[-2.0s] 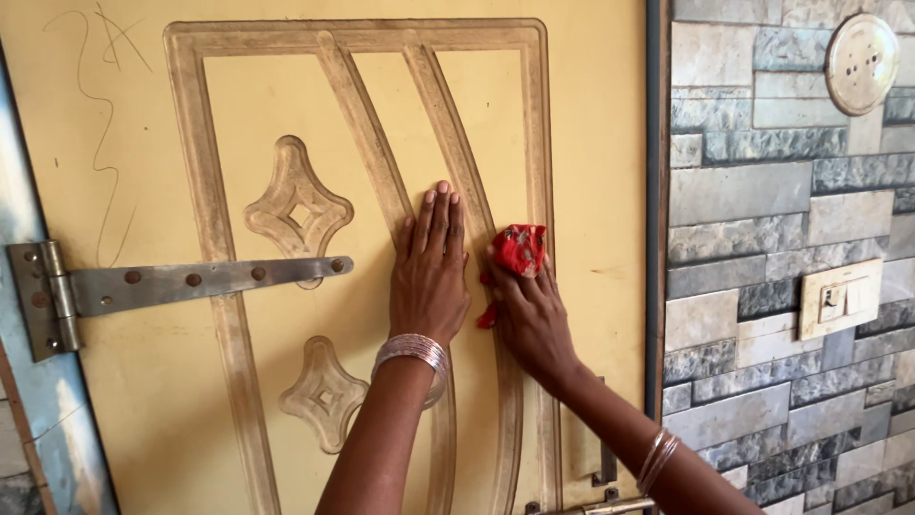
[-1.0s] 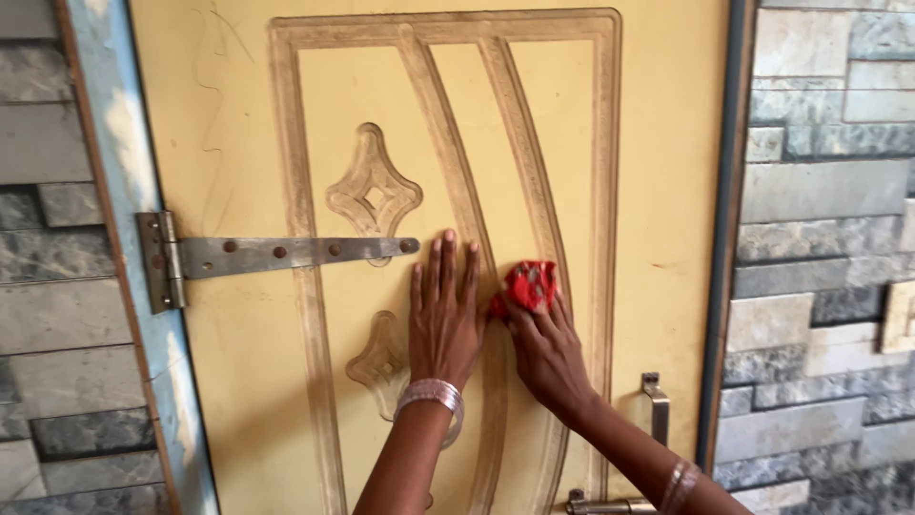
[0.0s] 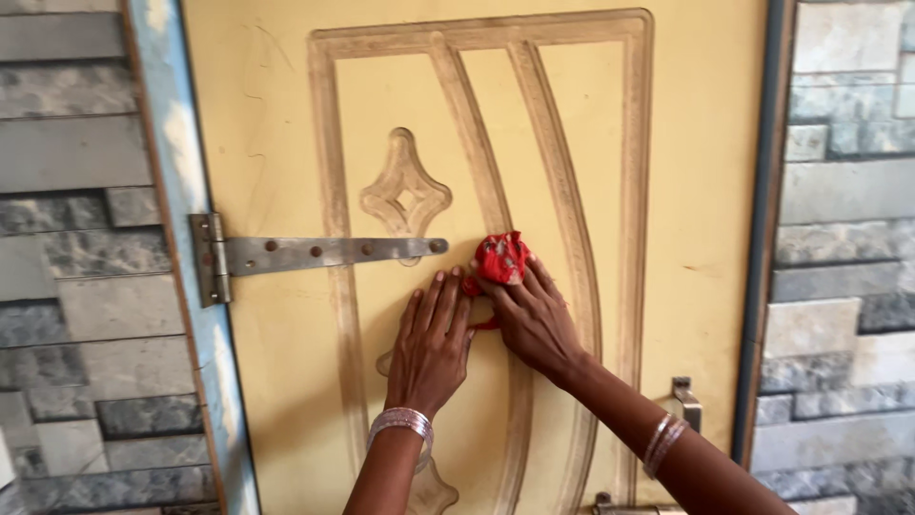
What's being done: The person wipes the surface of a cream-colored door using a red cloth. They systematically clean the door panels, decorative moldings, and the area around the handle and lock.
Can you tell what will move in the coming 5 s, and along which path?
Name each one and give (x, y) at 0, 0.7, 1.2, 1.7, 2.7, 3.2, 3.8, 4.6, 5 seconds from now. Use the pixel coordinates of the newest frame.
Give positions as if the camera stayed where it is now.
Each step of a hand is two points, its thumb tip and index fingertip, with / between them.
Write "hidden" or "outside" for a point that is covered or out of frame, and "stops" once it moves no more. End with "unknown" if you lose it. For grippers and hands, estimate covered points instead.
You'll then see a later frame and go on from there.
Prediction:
red patterned cloth: (499, 260) (400, 97) (364, 185) (422, 157) (541, 241) (570, 189) (567, 276) (538, 344) (621, 130)
left hand: (472, 326)/(465, 286) (459, 332)/(435, 281) (461, 330)/(392, 269) (458, 330)/(394, 274) (509, 353)/(491, 313) (510, 353)/(492, 314) (521, 363)/(513, 278) (504, 340)/(506, 280) (515, 356)/(510, 280)
right hand: (490, 302)/(478, 254) (409, 150)/(395, 128) (378, 232)/(347, 209) (425, 225)/(403, 184) (535, 278)/(518, 249) (559, 235)/(543, 195) (567, 312)/(548, 281) (542, 375)/(530, 342) (608, 187)/(602, 134)

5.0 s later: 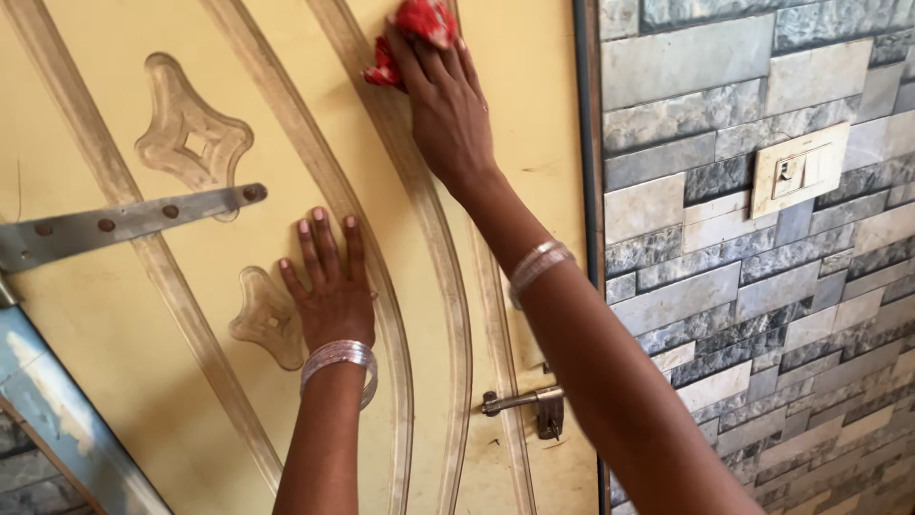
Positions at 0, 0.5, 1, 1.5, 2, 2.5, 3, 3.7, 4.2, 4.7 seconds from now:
red patterned cloth: (419, 26) (466, 275) outside (504, 289) (505, 230) (489, 196) (471, 75) (568, 216) (488, 2) (529, 225)
left hand: (375, 290)/(348, 216) (365, 290)/(347, 218) (354, 279)/(377, 218) (415, 272)/(370, 219) (401, 260)/(368, 217) (425, 282)/(428, 212) (406, 293)/(455, 215) (421, 279)/(475, 218) (427, 281)/(466, 213) (427, 292)/(474, 232)
right hand: (424, 95)/(398, 33) (459, 302)/(438, 263) (444, 13)/outside (478, 309)/(490, 267) (454, 244)/(479, 207) (485, 243)/(463, 208) (470, 140)/(450, 108) (553, 249)/(544, 206) (470, 72)/(455, 22) (543, 265)/(505, 235)

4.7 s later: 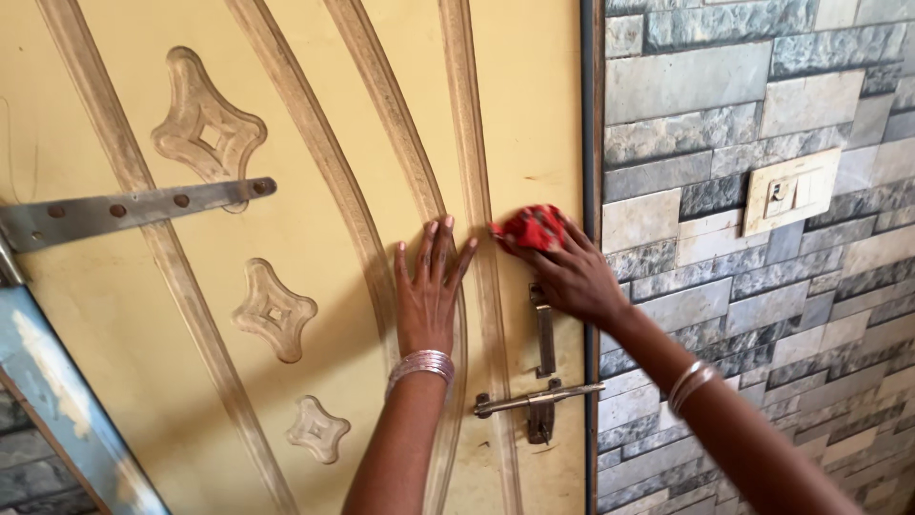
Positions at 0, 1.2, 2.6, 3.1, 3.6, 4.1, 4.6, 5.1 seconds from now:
red patterned cloth: (530, 230) (583, 310) (541, 214) (526, 384) (507, 274) (482, 265) (478, 374) (444, 166)
left hand: (428, 292)/(476, 235) (433, 357)/(470, 305) (436, 356)/(464, 303) (457, 379)/(441, 300) (436, 376)/(417, 298) (451, 376)/(408, 297) (421, 389)/(408, 307) (379, 377)/(397, 316)
right hand: (542, 270)/(506, 239) (569, 341)/(563, 305) (517, 253)/(523, 206) (522, 414)/(508, 370) (493, 304)/(491, 261) (451, 297)/(444, 260) (457, 395)/(455, 359) (420, 208)/(413, 164)

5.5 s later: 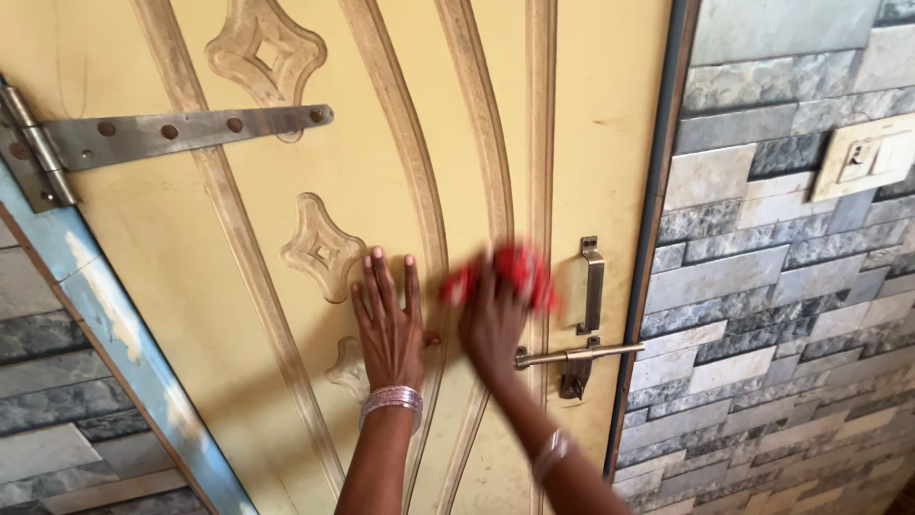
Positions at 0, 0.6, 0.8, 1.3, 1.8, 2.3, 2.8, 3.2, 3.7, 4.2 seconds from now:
red patterned cloth: (512, 273) (468, 146) (464, 236) (466, 186) (430, 167) (436, 272) (411, 224) (412, 300) (361, 102) (402, 343)
left hand: (433, 332)/(406, 253) (434, 338)/(402, 254) (431, 340)/(403, 255) (392, 327)/(403, 258) (406, 343)/(346, 254) (373, 310)/(337, 252) (371, 315)/(282, 240) (369, 312)/(271, 240) (364, 315)/(268, 240) (324, 337)/(270, 246)
right hand: (477, 289)/(488, 253) (437, 200)/(431, 155) (437, 270)/(431, 233) (427, 221)/(428, 175) (408, 217)/(394, 171) (407, 300)/(402, 259) (382, 263)/(379, 219) (393, 326)/(383, 286) (336, 151)/(321, 90) (392, 367)/(367, 335)

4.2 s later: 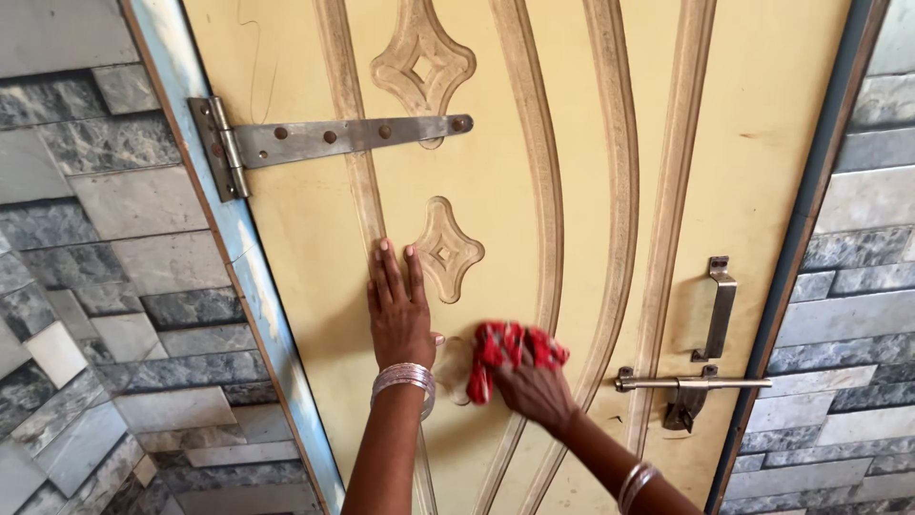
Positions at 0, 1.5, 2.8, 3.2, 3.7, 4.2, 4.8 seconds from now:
red patterned cloth: (510, 349) (338, 238) (368, 199) (293, 268) (319, 278) (325, 269) (339, 391)
left hand: (441, 335)/(406, 245) (407, 351)/(316, 298) (409, 351)/(295, 319) (403, 355)/(306, 325) (388, 364)/(302, 318) (326, 378)/(298, 322) (350, 424)/(322, 403)
right hand: (499, 372)/(478, 338) (344, 283)/(317, 254) (360, 241)/(344, 218) (306, 304)/(298, 294) (335, 315)/(306, 285) (345, 299)/(309, 280) (354, 421)/(339, 401)

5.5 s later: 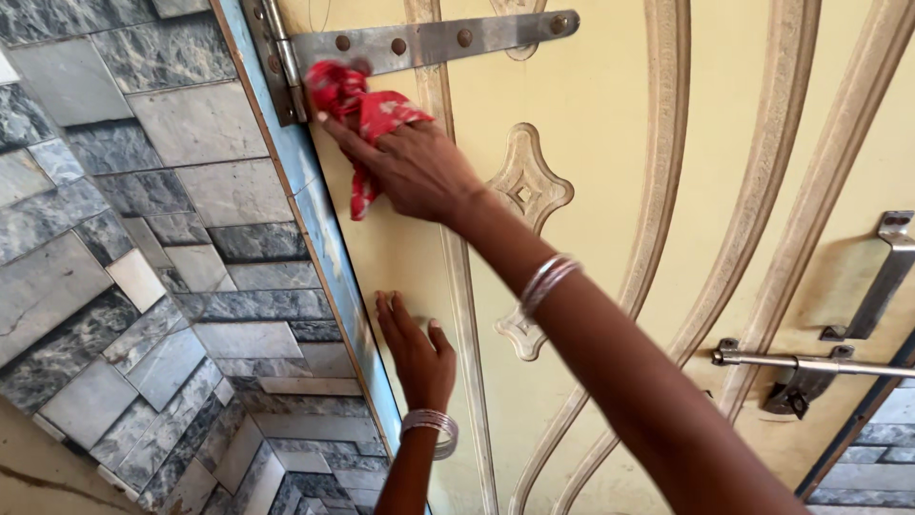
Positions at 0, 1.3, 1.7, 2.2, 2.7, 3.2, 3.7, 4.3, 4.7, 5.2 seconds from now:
red patterned cloth: (365, 114) (398, 97) (524, 115) (428, 175) (463, 329) (489, 143) (500, 352) (517, 296) (465, 252) (438, 363)
left hand: (431, 322)/(393, 291) (422, 296)/(392, 265) (453, 267)/(393, 219) (415, 268)/(376, 221) (414, 258)/(383, 219) (432, 270)/(384, 221) (444, 301)/(400, 237) (516, 387)/(484, 326) (516, 420)/(487, 363) (450, 407)/(422, 369)
right hand: (374, 176)/(336, 133) (398, 160)/(367, 101) (507, 165)/(492, 108) (435, 233)/(417, 193) (468, 349)/(438, 334) (475, 199)/(461, 147) (516, 368)/(482, 353) (529, 338)/(500, 301) (465, 295)/(436, 263) (464, 388)/(444, 374)

